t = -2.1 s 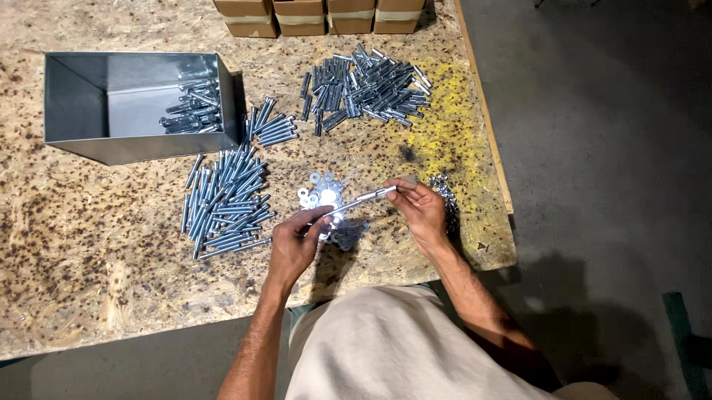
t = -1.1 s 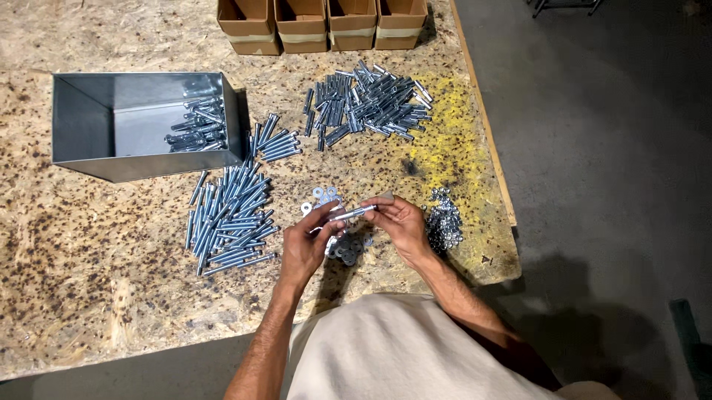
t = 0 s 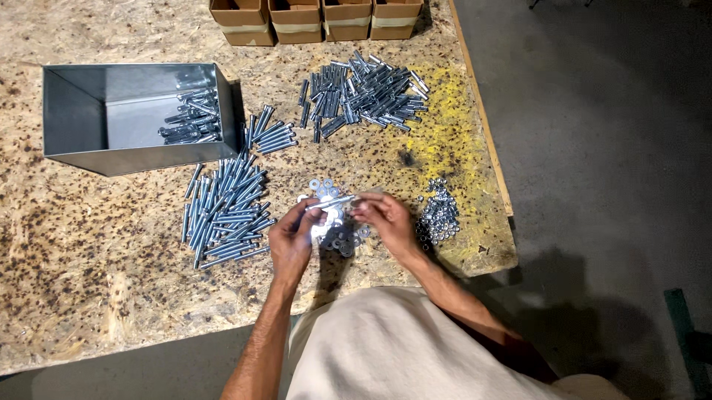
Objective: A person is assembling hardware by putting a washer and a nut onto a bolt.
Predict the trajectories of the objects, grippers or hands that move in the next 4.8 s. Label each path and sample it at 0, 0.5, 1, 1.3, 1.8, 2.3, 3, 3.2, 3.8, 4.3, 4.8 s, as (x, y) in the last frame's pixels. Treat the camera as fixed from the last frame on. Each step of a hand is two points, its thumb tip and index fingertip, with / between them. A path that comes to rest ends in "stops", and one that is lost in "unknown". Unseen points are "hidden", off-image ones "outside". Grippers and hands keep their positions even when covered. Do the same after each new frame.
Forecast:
right hand: (362, 208)/(361, 194) (327, 225)/(328, 216) (352, 197)/(357, 189) (358, 203)/(364, 188) (421, 175)/(424, 164) (412, 200)/(410, 195) (370, 202)/(368, 190) (373, 199)/(370, 192) (370, 203)/(369, 188) stops

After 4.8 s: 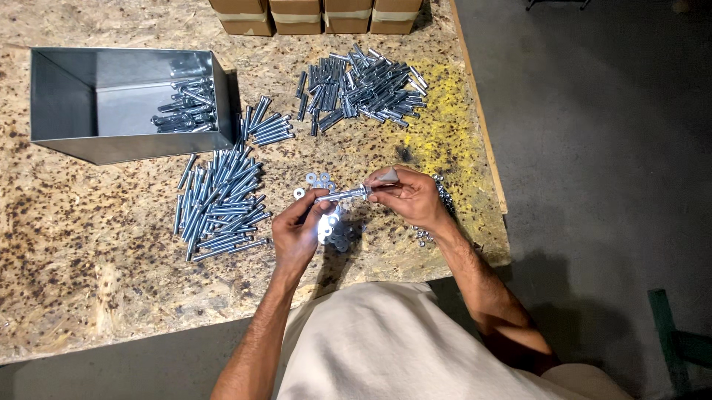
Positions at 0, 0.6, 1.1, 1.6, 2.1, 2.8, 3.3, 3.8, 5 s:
left hand: (326, 205)/(324, 192) (327, 204)/(326, 191) (331, 201)/(330, 189) (333, 199)/(332, 187) (329, 198)/(329, 186) (322, 196)/(323, 178) (326, 198)/(317, 176) (325, 194)/(321, 176) (337, 204)/(337, 195)

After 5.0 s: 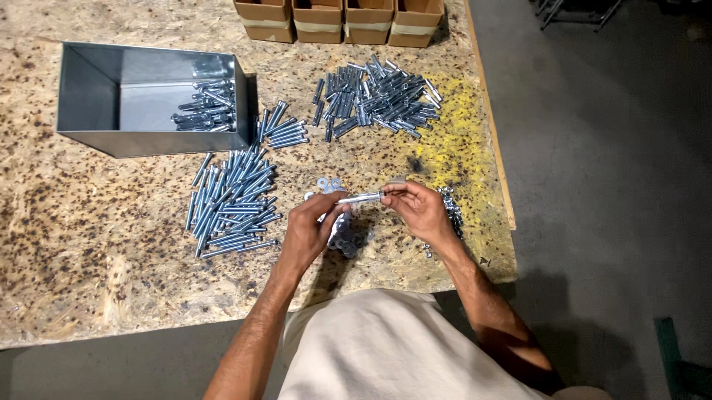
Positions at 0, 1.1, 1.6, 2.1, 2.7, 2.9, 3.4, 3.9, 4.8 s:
long steel bolt: hidden hidden hidden hidden (356, 214) (351, 214) (344, 198) (345, 198) (354, 197)
steel anchor sleeve: hidden hidden hidden hidden hidden hidden hidden (432, 100) (392, 180)
left hand: (348, 208)/(349, 199) (187, 81)/(185, 74) (296, 212)/(298, 204) (253, 191)/(255, 186) (351, 204)/(357, 195) (342, 209)/(351, 198) (343, 209)/(344, 190) (347, 207)/(345, 193) (341, 208)/(342, 201)
right hand: (386, 201)/(386, 187) (409, 204)/(408, 189) (384, 212)/(379, 215) (384, 224)/(381, 228) (383, 187)/(384, 183) (409, 142)/(418, 127) (419, 116)/(419, 101) (425, 120)/(426, 112) (394, 184)/(401, 164)

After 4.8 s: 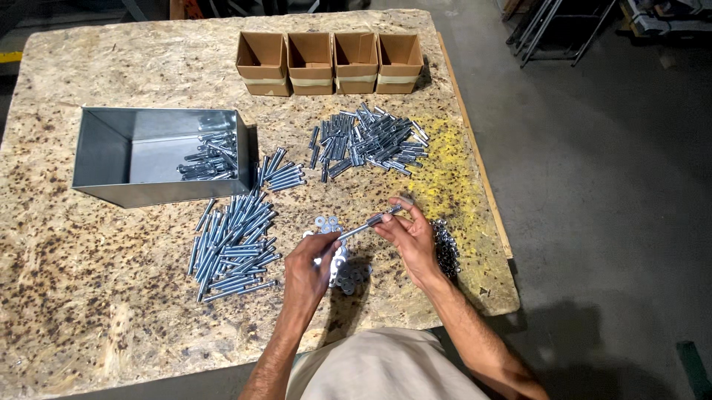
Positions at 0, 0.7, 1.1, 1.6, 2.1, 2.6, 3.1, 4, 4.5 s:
long steel bolt: (349, 233) (340, 229) (317, 230) (317, 232) (335, 229) (338, 227) (333, 232) (344, 230) (345, 232)
steel anchor sleeve: (385, 216) (358, 227) (323, 228) (324, 230) (342, 227) (343, 225) (339, 230) (349, 229) (351, 231)
flat steel washer: hidden hidden hidden (344, 226) (358, 224) (354, 223) (350, 228) (363, 226) (365, 229)
left hand: (338, 245)/(339, 237) (338, 233)/(335, 219) (300, 237)/(298, 224) (302, 241)/(301, 225) (322, 235)/(323, 224) (321, 234)/(323, 222) (319, 237)/(321, 227) (327, 235)/(328, 225) (331, 238)/(332, 227)
right hand: (386, 219)/(392, 199) (351, 233)/(355, 215) (333, 242)/(331, 229) (336, 234)/(334, 221) (355, 232)/(360, 221) (395, 204)/(400, 184) (428, 222)/(430, 218) (371, 232)/(369, 218) (372, 233)/(372, 222)

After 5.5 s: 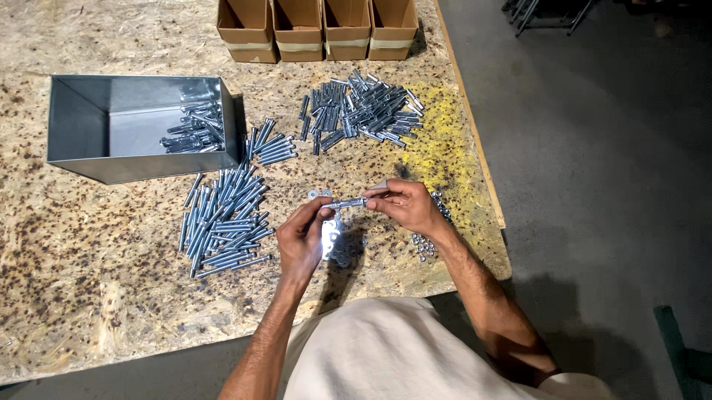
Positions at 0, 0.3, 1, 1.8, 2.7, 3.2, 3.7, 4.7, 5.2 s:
long steel bolt: (343, 204) (343, 204) (343, 202) (343, 192) (207, 105) hidden hidden hidden hidden
flat steel washer: (363, 201) (364, 200) (363, 199) (364, 186) hidden hidden hidden hidden hidden
small hex nut: (367, 201) (369, 199) (368, 199) (369, 185) hidden hidden hidden hidden hidden
left hand: (327, 212)/(331, 201) (327, 211)/(330, 199) (327, 209)/(330, 198) (335, 204)/(333, 194) (205, 114)/(219, 103) (190, 130)/(187, 111) (257, 198)/(257, 195) (308, 208)/(303, 199) (301, 201)/(298, 192)
right hand: (369, 204)/(367, 191) (372, 209)/(370, 192) (377, 192)/(380, 208) (371, 188)/(368, 182) (388, 203)/(384, 193) (382, 203)/(378, 194) (385, 217)/(380, 207) (400, 150)/(402, 142) (395, 181)/(405, 152)

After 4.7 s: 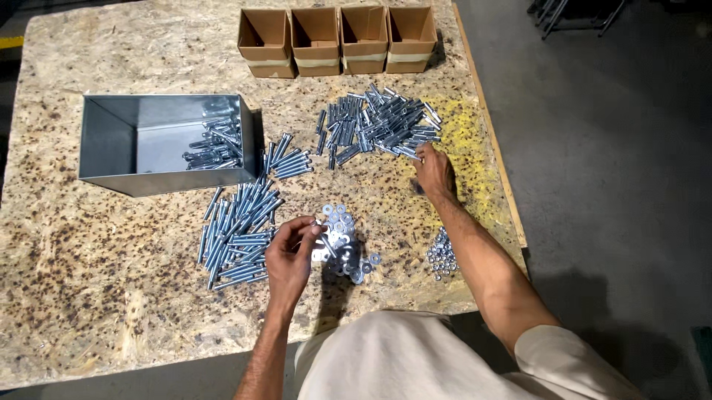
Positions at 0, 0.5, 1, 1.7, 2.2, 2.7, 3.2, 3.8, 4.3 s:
long steel bolt: (326, 240) (331, 227) (348, 222) (348, 238) (322, 239) (327, 236) (327, 234) (331, 227) (333, 226)
steel anchor sleeve: hidden (412, 187) (389, 215) (356, 239) (329, 238) (333, 235) (333, 233) (336, 226) (339, 227)
left hand: (317, 229)/(312, 220) (311, 222)/(308, 213) (326, 226)/(319, 218) (335, 239)/(329, 230) (301, 241)/(294, 234) (309, 238)/(301, 231) (310, 236)/(302, 230) (315, 230)/(307, 224) (316, 230)/(308, 219)
right hand: (414, 165)/(416, 156) (407, 199)/(418, 170) (391, 222)/(403, 202) (373, 246)/(399, 196) (358, 247)/(356, 238) (351, 247)/(353, 238) (354, 246)/(352, 237) (356, 225)/(355, 213) (354, 231)/(358, 216)

